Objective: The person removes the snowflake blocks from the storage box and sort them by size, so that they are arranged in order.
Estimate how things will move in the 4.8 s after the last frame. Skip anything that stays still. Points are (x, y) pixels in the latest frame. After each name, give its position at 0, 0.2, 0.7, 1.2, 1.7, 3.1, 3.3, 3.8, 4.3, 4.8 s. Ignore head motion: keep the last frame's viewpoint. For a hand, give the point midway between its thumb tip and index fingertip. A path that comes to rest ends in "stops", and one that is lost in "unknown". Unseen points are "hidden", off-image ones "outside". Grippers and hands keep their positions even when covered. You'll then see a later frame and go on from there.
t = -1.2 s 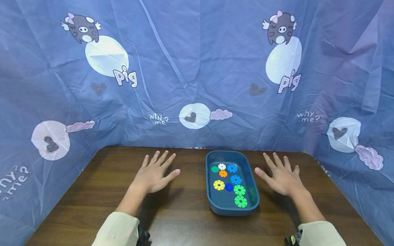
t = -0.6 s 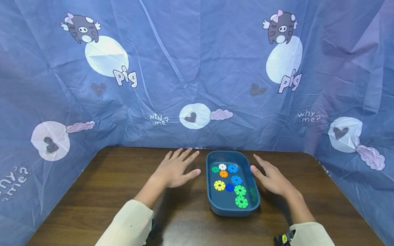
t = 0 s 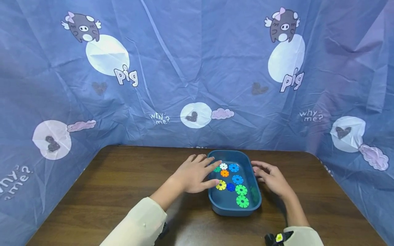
light green snowflake block: (243, 202) (243, 202) (243, 202) (243, 202) (243, 202) (243, 197) (243, 196) (242, 195) (241, 192) (238, 181)
left hand: (218, 169) (224, 174) (236, 186) (242, 195) (239, 196) (241, 193) (241, 193) (240, 192) (238, 188) (235, 176)

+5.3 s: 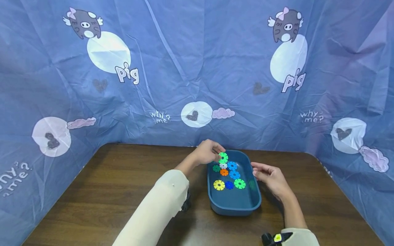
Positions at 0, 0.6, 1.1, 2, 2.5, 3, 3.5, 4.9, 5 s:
light green snowflake block: (223, 158) (190, 153) (191, 159) stops
left hand: (219, 154) (187, 149) (188, 155) (186, 152) (202, 147) (219, 153) (235, 167) (238, 180) (238, 181)

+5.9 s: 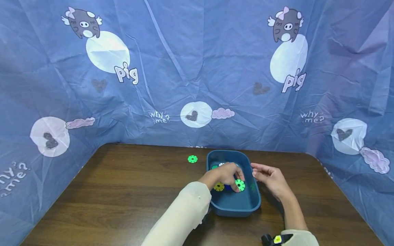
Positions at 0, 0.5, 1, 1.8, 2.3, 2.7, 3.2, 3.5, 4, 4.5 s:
light green snowflake block: (239, 185) (240, 184) (231, 165) (197, 142) (183, 147) (180, 153) (183, 158) stops
left hand: (237, 183) (235, 177) (226, 160) (193, 140) (179, 145) (176, 150) (178, 154) (179, 155) (178, 154) (194, 148)

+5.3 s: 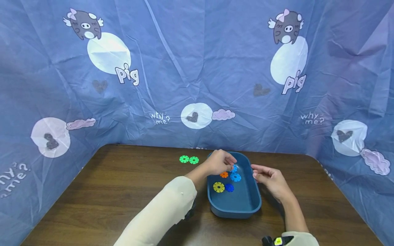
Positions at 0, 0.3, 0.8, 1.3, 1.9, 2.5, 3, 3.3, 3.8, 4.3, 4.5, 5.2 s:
light blue snowflake block: (236, 177) (236, 177) (236, 178) (238, 180) (238, 183) (237, 182) (238, 180) (236, 173) (217, 154) (193, 150) (186, 153) (170, 158)
left hand: (231, 163) (232, 166) (234, 172) (236, 175) (236, 179) (235, 179) (234, 174) (230, 167) (213, 149) (189, 146) (183, 148) (168, 154)

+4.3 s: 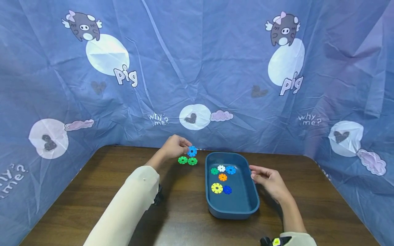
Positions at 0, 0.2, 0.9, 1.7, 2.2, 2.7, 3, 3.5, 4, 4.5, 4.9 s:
light blue snowflake block: (191, 151) (185, 154) (169, 159) (173, 160) stops
left hand: (188, 147) (181, 149) (166, 155) (168, 155) (167, 155) (177, 151) (190, 149) (210, 150) (224, 159) (233, 167) (231, 169)

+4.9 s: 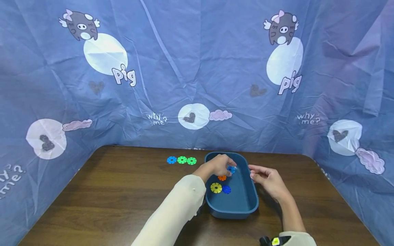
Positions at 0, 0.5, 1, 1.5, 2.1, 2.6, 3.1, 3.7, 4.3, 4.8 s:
light blue snowflake block: (231, 170) (232, 180) (233, 181) (234, 180) (234, 181) (234, 172) (218, 156) (187, 149) (164, 155) (160, 158)
left hand: (230, 169) (231, 174) (232, 177) (233, 177) (233, 175) (229, 167) (214, 152) (184, 145) (163, 151) (158, 155)

